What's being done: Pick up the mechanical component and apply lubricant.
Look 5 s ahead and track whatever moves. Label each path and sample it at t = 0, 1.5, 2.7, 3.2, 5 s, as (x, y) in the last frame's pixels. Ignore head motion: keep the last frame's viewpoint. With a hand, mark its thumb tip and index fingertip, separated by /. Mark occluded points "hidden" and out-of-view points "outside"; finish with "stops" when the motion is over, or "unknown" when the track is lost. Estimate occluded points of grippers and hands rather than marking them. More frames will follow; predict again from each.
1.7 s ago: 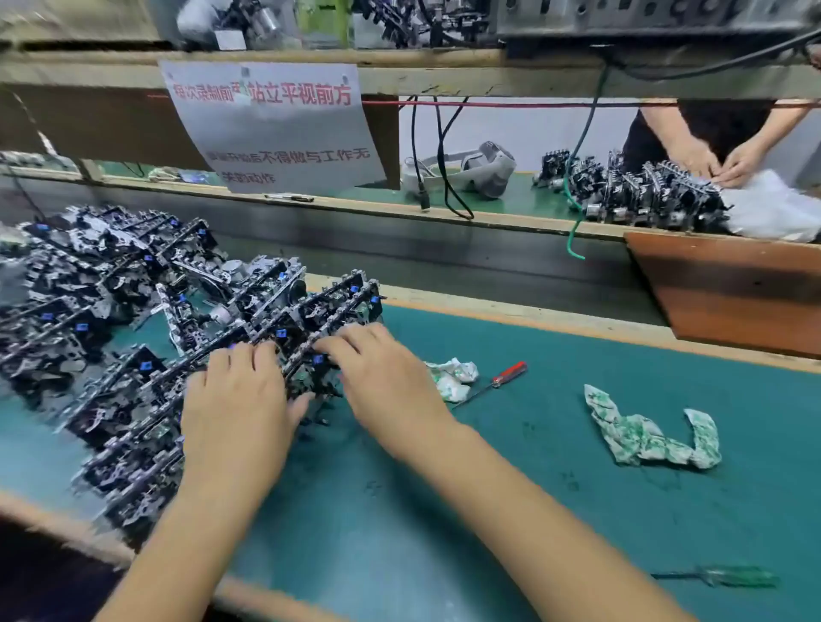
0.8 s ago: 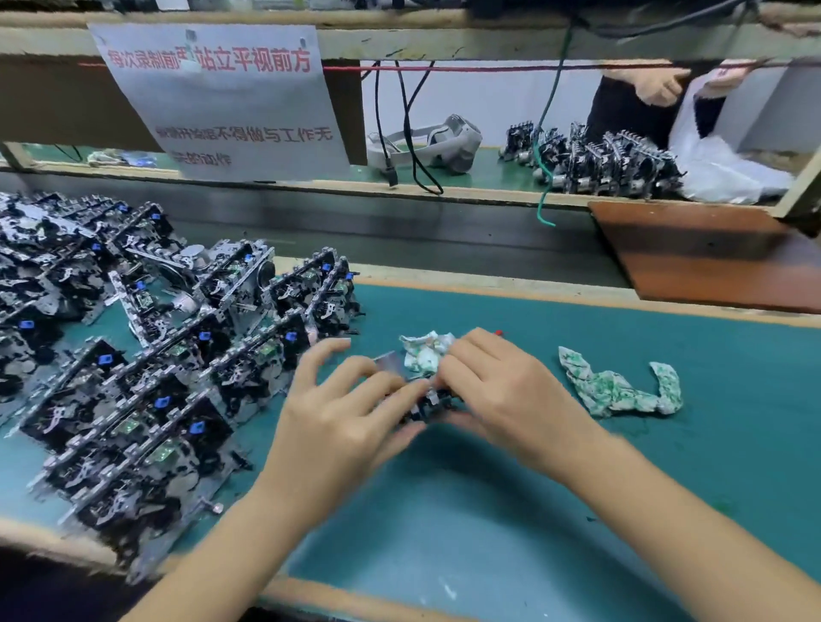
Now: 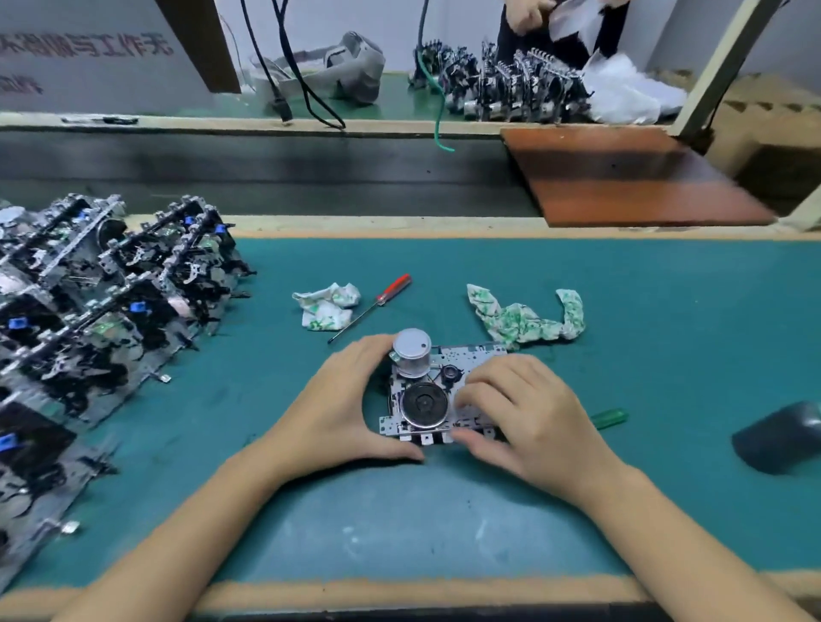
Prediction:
metal cassette mechanism: (445, 391) (456, 404) (530, 414) (436, 407) hidden
dark lubricant bottle with green nozzle: (780, 439) (780, 439) (784, 402) (527, 270) hidden
left hand: (432, 457)/(421, 340) (442, 478)/(426, 341) (519, 480)/(501, 360) (419, 480)/(417, 356) unknown
right hand: (445, 407)/(467, 393) (500, 377)/(500, 372) (738, 395)/(785, 376) (515, 261)/(525, 264) unknown

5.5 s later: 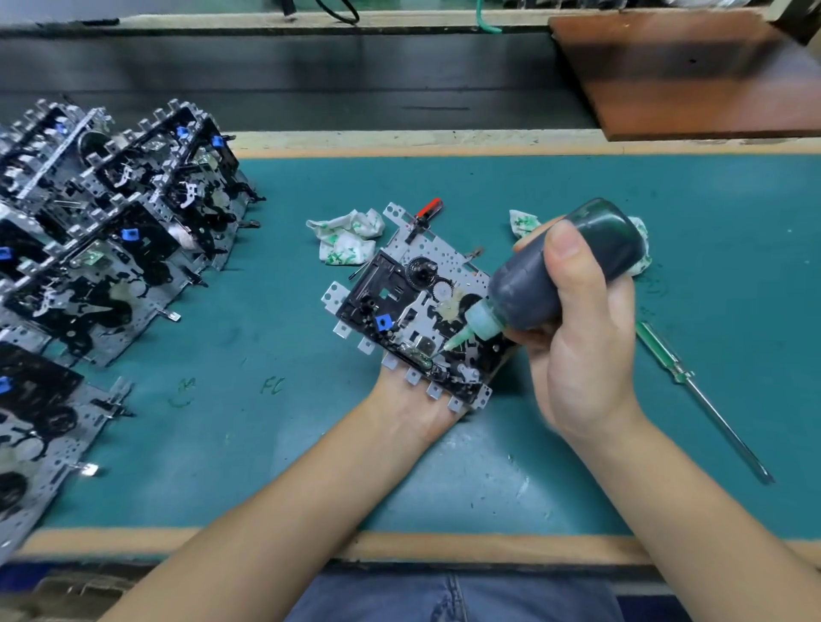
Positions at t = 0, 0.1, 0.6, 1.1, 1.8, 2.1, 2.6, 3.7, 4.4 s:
metal cassette mechanism: hidden hidden (422, 297) (471, 356) (453, 351) (453, 350) (502, 331) (445, 363) (446, 350)
dark lubricant bottle with green nozzle: hidden hidden (612, 242) (548, 220) (361, 263) stops
green-handled screwdriver: (698, 394) (698, 394) (698, 394) (698, 394) (698, 394) (698, 394) (698, 394) (625, 205) (580, 396)

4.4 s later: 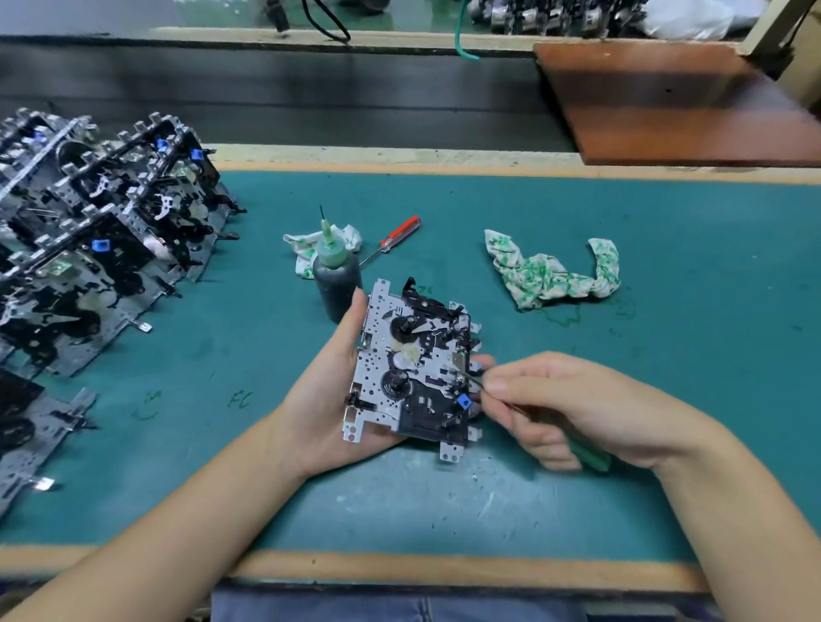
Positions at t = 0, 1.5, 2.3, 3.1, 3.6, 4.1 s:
metal cassette mechanism: (413, 368) (419, 369) (423, 370) (418, 408) (441, 416) (445, 404)
green-handled screwdriver: (536, 419) (542, 440) (582, 443) (570, 365) (628, 368) (628, 368)
left hand: (374, 295)/(472, 335) (382, 296)/(473, 337) (381, 292)/(475, 336) (424, 330)/(476, 367) (370, 313)/(354, 384) (444, 479)/(349, 486)
right hand: (472, 387)/(508, 427) (463, 380)/(525, 437) (517, 339)/(553, 401) (534, 357)/(510, 329) (485, 467)/(536, 433) (480, 444)/(545, 431)

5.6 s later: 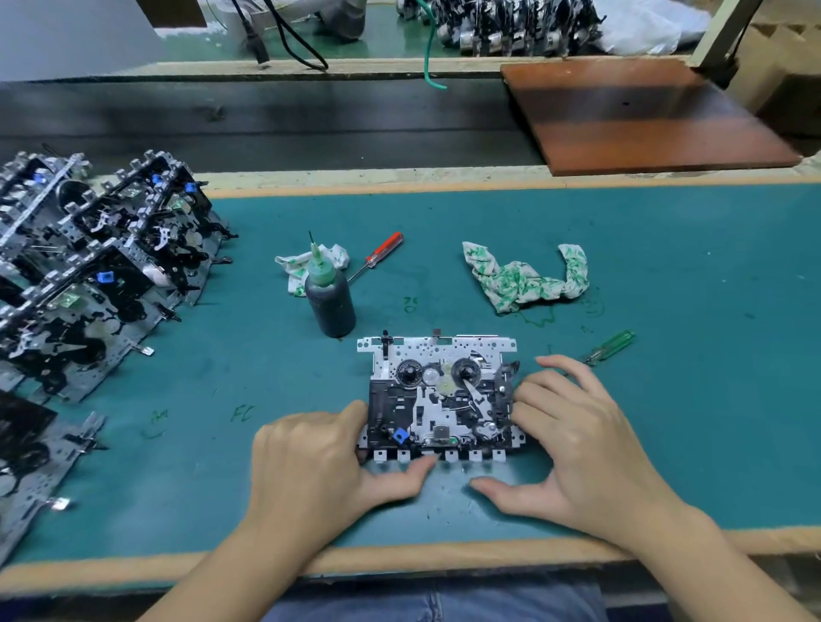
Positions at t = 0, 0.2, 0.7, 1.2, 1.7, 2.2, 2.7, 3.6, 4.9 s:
metal cassette mechanism: (440, 396) (444, 394) (455, 396) (449, 392) (445, 398) (451, 402) (453, 409) (446, 418) (434, 419)
left hand: (432, 458)/(345, 465) (440, 487)/(352, 465) (434, 490)/(357, 462) (422, 440)/(351, 458) (443, 484)/(353, 459) (443, 485)/(355, 464) (439, 483)/(358, 465) (441, 477)/(357, 466) (464, 383)/(467, 374)
right hand: (468, 451)/(523, 426) (482, 431)/(529, 415) (470, 439)/(535, 422) (471, 453)/(533, 428) (473, 434)/(527, 428) (486, 437)/(537, 429) (485, 440)/(537, 433) (472, 458)/(535, 444) (443, 431)/(448, 379)

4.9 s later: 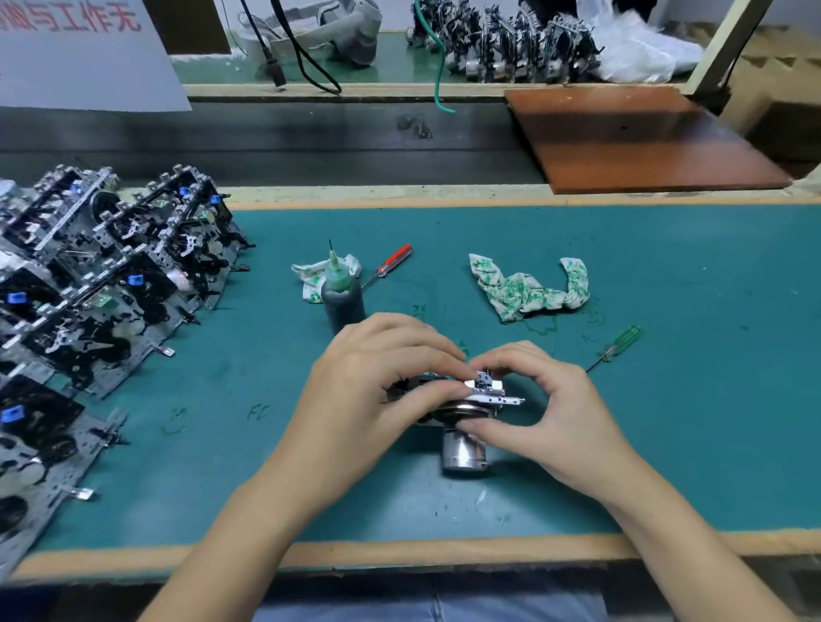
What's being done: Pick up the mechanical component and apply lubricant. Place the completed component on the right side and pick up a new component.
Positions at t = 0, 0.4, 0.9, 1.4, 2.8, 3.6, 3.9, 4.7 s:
metal cassette mechanism: (449, 404) (455, 405) (453, 412) (457, 410) outside outside outside hidden
metal cassette mechanism: (118, 319) (118, 319) (118, 319) (118, 319) hidden hidden hidden (53, 337)
left hand: (473, 380)/(475, 373) (465, 380)/(479, 372) (462, 378)/(476, 372) (463, 374)/(483, 362) outside outside (743, 263)/(760, 264) (54, 359)/outside
right hand: (452, 428)/(457, 378) (455, 425)/(460, 375) (487, 417)/(496, 396) (507, 390)/(513, 371) outside outside (765, 253)/(776, 270) (114, 275)/(44, 232)

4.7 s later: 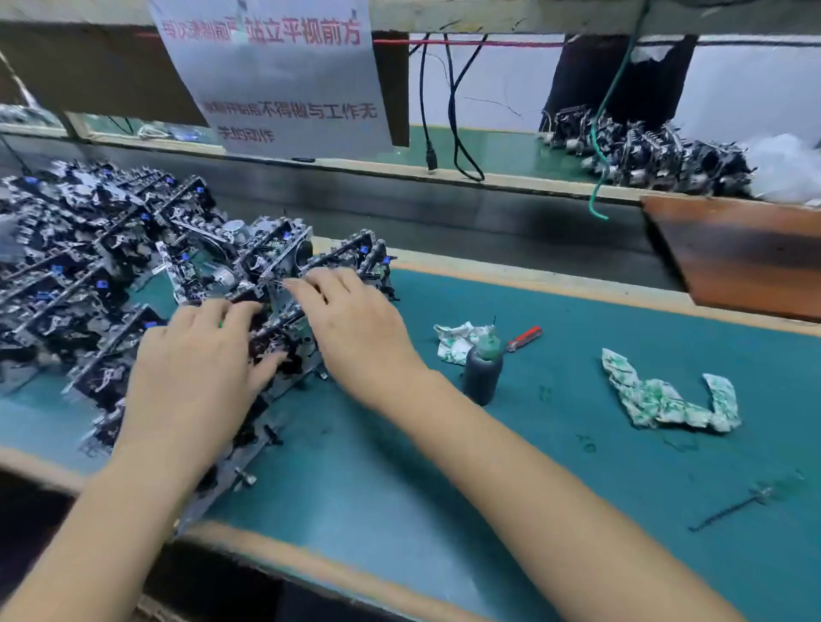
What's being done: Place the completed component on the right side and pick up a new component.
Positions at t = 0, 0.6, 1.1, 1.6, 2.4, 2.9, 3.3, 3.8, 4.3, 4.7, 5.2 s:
dark lubricant bottle with green nozzle: (484, 368) (484, 368) (484, 368) (484, 368) (484, 368) (484, 368) (484, 368) (484, 368) (559, 335) (696, 404) outside
metal cassette mechanism: (272, 349) (302, 356) (301, 305) (489, 423) (619, 464) (616, 462) (619, 471) (600, 470) (600, 470) (600, 470) (589, 424)
left hand: (264, 365)/(238, 328) (317, 359)/(319, 317) (285, 287)/(300, 268) (449, 397)/(474, 370) (580, 512)/(580, 381) (581, 518)/(571, 402) (591, 541)/(579, 408) (507, 365)/(459, 346) (580, 347)/(559, 319) (654, 414)/(615, 357) (554, 406)/(600, 462)
right hand: (323, 312)/(290, 272) (338, 320)/(317, 303) (324, 285)/(309, 263) (513, 419)/(499, 396) (664, 487)/(655, 481) (669, 472)/(655, 460) (684, 468)/(666, 461) (727, 471)/(703, 491) (666, 446)/(660, 428) (663, 401)/(682, 373) outside

